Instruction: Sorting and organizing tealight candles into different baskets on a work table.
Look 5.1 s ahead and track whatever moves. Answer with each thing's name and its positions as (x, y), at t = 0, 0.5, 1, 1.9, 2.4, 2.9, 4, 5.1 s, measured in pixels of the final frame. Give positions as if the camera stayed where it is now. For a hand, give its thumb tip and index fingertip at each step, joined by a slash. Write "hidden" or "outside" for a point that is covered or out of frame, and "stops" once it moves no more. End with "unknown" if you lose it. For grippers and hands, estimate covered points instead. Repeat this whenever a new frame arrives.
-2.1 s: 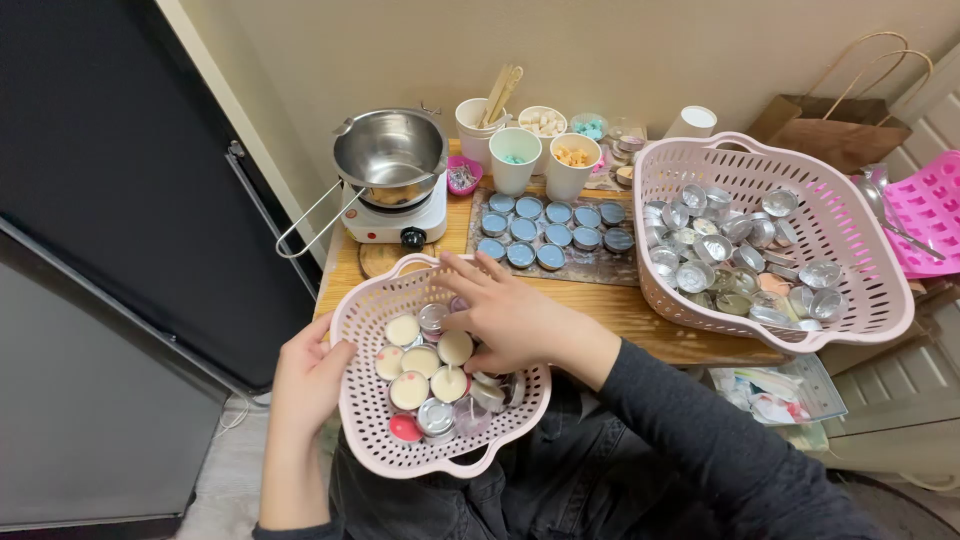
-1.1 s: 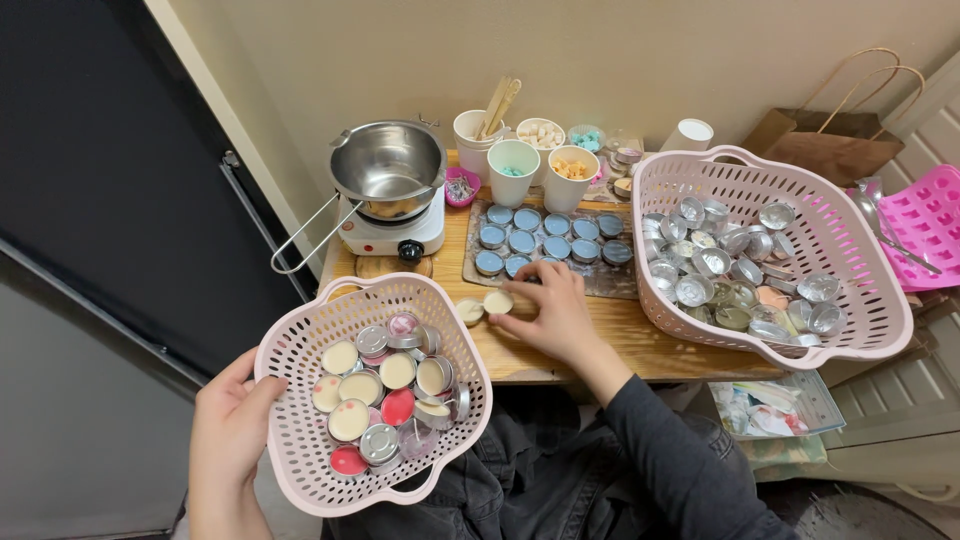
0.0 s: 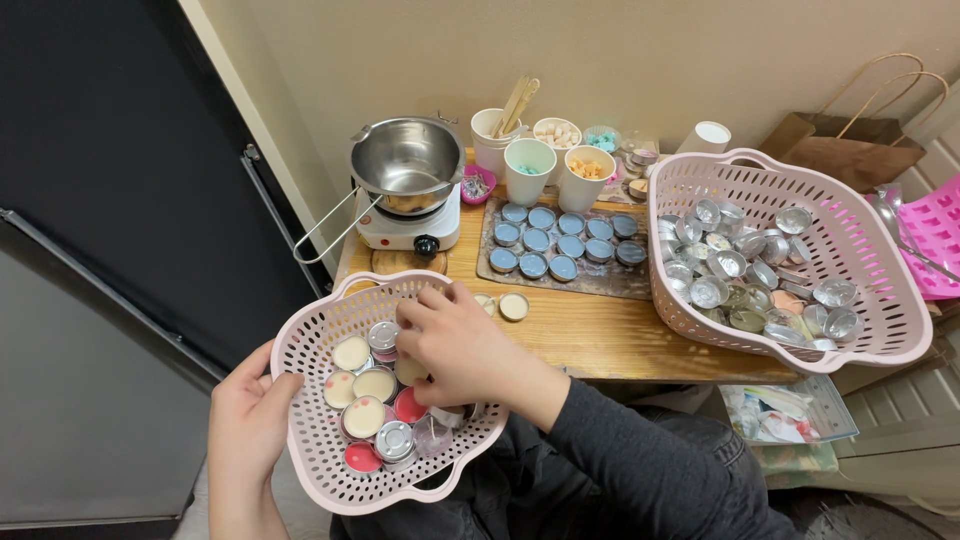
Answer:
small pink perforated basket: (390, 391) (389, 393) (389, 394) (396, 387) (393, 386) (405, 387) (411, 389) (397, 385)
cream tealight candle: (410, 369) (417, 367) (545, 306) (536, 302) stops
cream tealight candle: hidden hidden (446, 378) (448, 373) (581, 307) (572, 312) stops
cream tealight candle: hidden hidden hidden hidden hidden hidden (475, 340) (445, 346)
left hand: (298, 376)/(299, 336) (299, 376)/(301, 337) (296, 377)/(297, 337) (303, 369)/(304, 328) (302, 373)/(302, 334) (318, 365)/(311, 322) (320, 367)/(313, 326) (304, 366)/(296, 323)
right hand: (430, 389)/(416, 352) (424, 395)/(406, 349) (539, 327)/(544, 285) (469, 396)/(453, 362) (576, 325)/(589, 293) (486, 396)/(468, 347) (486, 364)/(480, 320) (520, 341)/(521, 298)

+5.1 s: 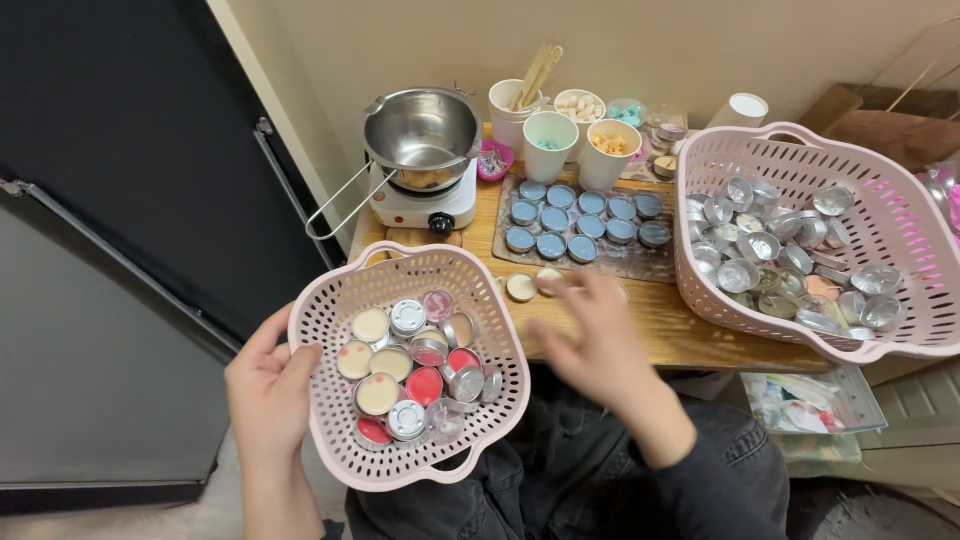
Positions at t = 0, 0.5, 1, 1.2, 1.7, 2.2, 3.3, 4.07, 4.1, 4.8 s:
small pink perforated basket: (408, 368) (407, 370) (407, 364) (409, 357) (428, 341) (425, 340) (413, 347) stops
cream tealight candle: (458, 330) (464, 327) (470, 324) (554, 296) (558, 315) stops
cream tealight candle: (370, 324) (370, 324) (370, 324) (370, 324) (370, 324) hidden (598, 340) stops
left hand: (314, 347)/(306, 304) (313, 346)/(308, 303) (316, 344)/(312, 301) (319, 339)/(317, 300) (319, 298)/(294, 269) (412, 351)/(394, 326) (398, 343)/(396, 295) (357, 329)/(367, 310) (356, 330)/(368, 308) (538, 335)/(555, 297)
right hand: (535, 326)/(537, 281) (471, 341)/(464, 317) (481, 341)/(482, 309) (557, 325)/(563, 283) (559, 336)/(573, 304) (509, 427)/(504, 383) (585, 325)/(587, 312) (608, 320)/(607, 315) (609, 320)/(607, 315) (593, 338)/(595, 294)

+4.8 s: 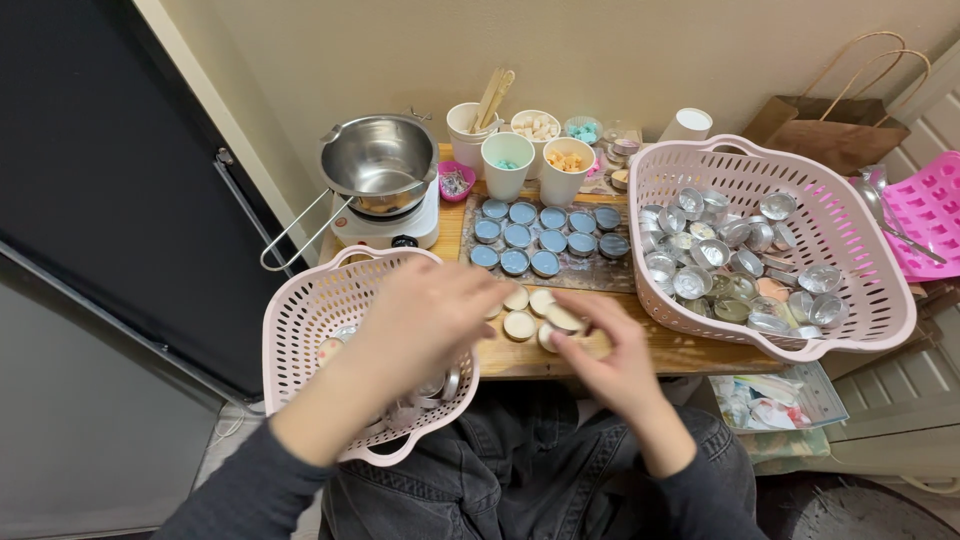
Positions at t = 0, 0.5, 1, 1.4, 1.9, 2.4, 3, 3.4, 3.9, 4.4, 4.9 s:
cream tealight candle: (564, 316) (593, 332) stops
cream tealight candle: (366, 358) (369, 356) (454, 304) (468, 318) (484, 334) stops
cream tealight candle: hidden hidden hidden hidden (367, 361) (374, 360) (492, 320) (572, 318) (567, 318) stops
left hand: (494, 338)/(508, 301) (372, 374)/(360, 346) (460, 331)/(460, 283) (483, 348)/(494, 328) (415, 306)/(402, 270) (375, 368)/(356, 347) (429, 304)/(428, 294) (384, 310)/(394, 295) (357, 293)/(355, 283) (361, 352)/(349, 330) (369, 313)/(364, 300)
right hand: (554, 340)/(554, 298) (582, 354)/(601, 315) (589, 335)/(601, 308) (596, 340)/(606, 319) (596, 340)/(604, 319) (582, 334)/(586, 314) (498, 323)/(497, 291) (574, 317)/(576, 296) (570, 311)/(574, 296) (572, 319)/(574, 307) (568, 326)/(568, 316)

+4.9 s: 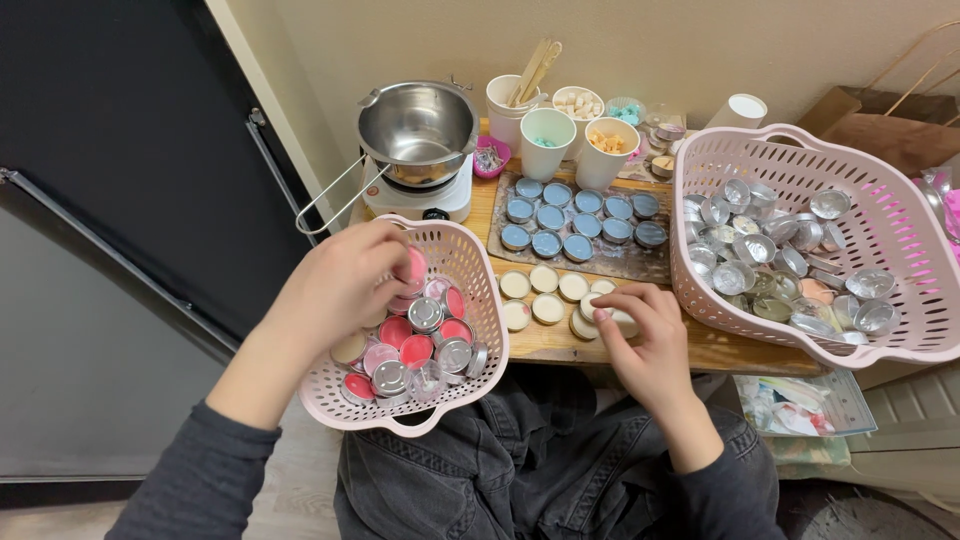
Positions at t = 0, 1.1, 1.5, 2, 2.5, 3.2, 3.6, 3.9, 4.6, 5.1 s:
pink-spotted cream tealight candle: hidden hidden (379, 294) (508, 288) (565, 286) (558, 295) stops
pink-spotted cream tealight candle: (348, 348) (348, 348) (348, 348) hidden hidden hidden (529, 316) (588, 278) (604, 299) (600, 303)
pink tealight candle: (411, 267) (439, 282) stops
left hand: (398, 285)/(394, 272) (367, 321)/(357, 303) (374, 282)/(368, 273) (502, 282)/(500, 257) (383, 312)/(388, 300) (396, 289)/(387, 272) (508, 308)/(501, 283) (434, 325)/(427, 288) (396, 291)/(402, 264) (426, 327)/(436, 294)
right hand: (599, 314)/(599, 303) (571, 332)/(570, 323) (572, 329)/(571, 317) (524, 290)/(522, 272) (578, 281)/(578, 269) (579, 283)/(580, 267) (537, 309)/(531, 283) (598, 268)/(598, 258) (608, 289)/(612, 268) (608, 302)/(612, 282)

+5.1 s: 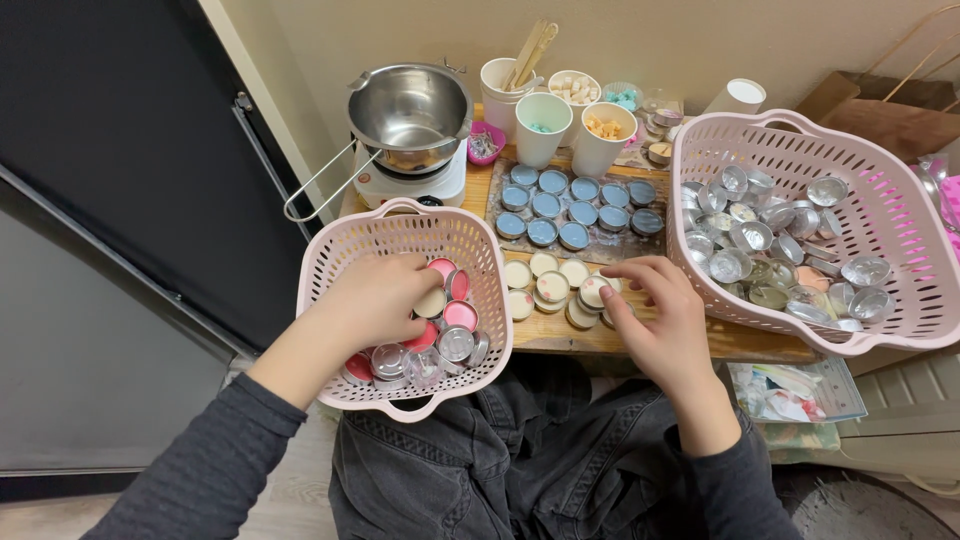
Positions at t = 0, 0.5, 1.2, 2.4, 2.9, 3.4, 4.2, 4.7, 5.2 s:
cream tealight candle: (430, 301) (508, 282) hidden (555, 285) stops
cream tealight candle: hidden hidden hidden hidden hidden (390, 302) (589, 280) (597, 291) (597, 286)
left hand: (419, 319)/(430, 285) (501, 309)/(514, 259) (369, 291)/(374, 283) (461, 370)/(458, 324) (396, 298)/(410, 281) (395, 308)/(383, 278) (485, 321)/(492, 252) (431, 339)/(438, 311) (389, 302)/(406, 288)
right hand: (605, 293)/(609, 272) (548, 289)/(548, 255) (527, 284)/(522, 279) (563, 274)/(568, 270) (576, 276)/(580, 266) (583, 294)/(587, 282) (589, 266)/(588, 259) (600, 272)/(607, 264) (595, 284)/(601, 273)

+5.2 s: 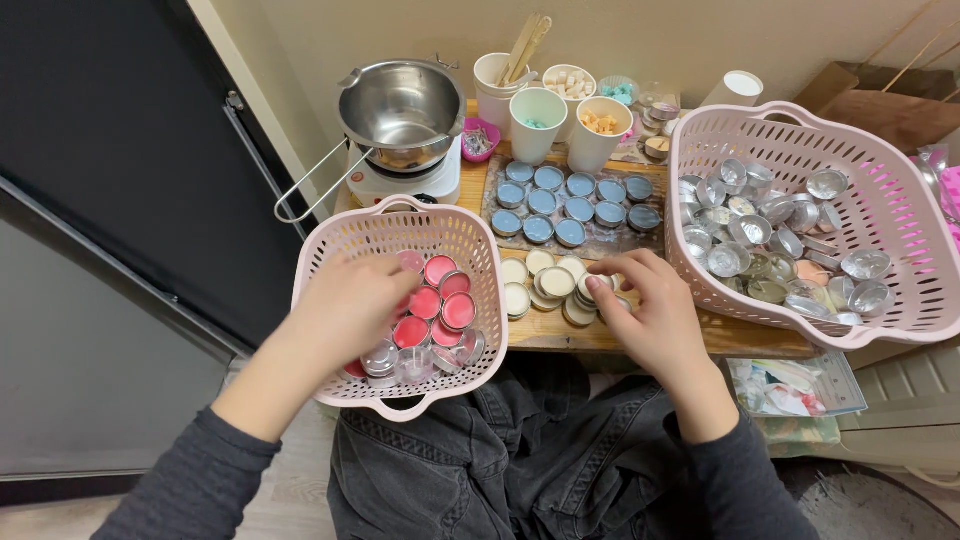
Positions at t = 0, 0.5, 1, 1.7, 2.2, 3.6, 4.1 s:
mauve tealight candle: (379, 359) (379, 359) (379, 359) (379, 359) (393, 340) (382, 362) (364, 292)
left hand: (385, 303)/(401, 289) (456, 363)/(468, 335) (412, 321)/(433, 279) (396, 309)/(400, 297) (384, 368)/(383, 332) (380, 367)/(382, 343) (360, 314)/(357, 295)
right hand: (591, 282)/(596, 271) (601, 294)/(603, 284) (595, 303)/(598, 292) (593, 308)/(595, 299) (591, 309)/(592, 301) (432, 329)/(431, 309) (431, 304)/(433, 290)

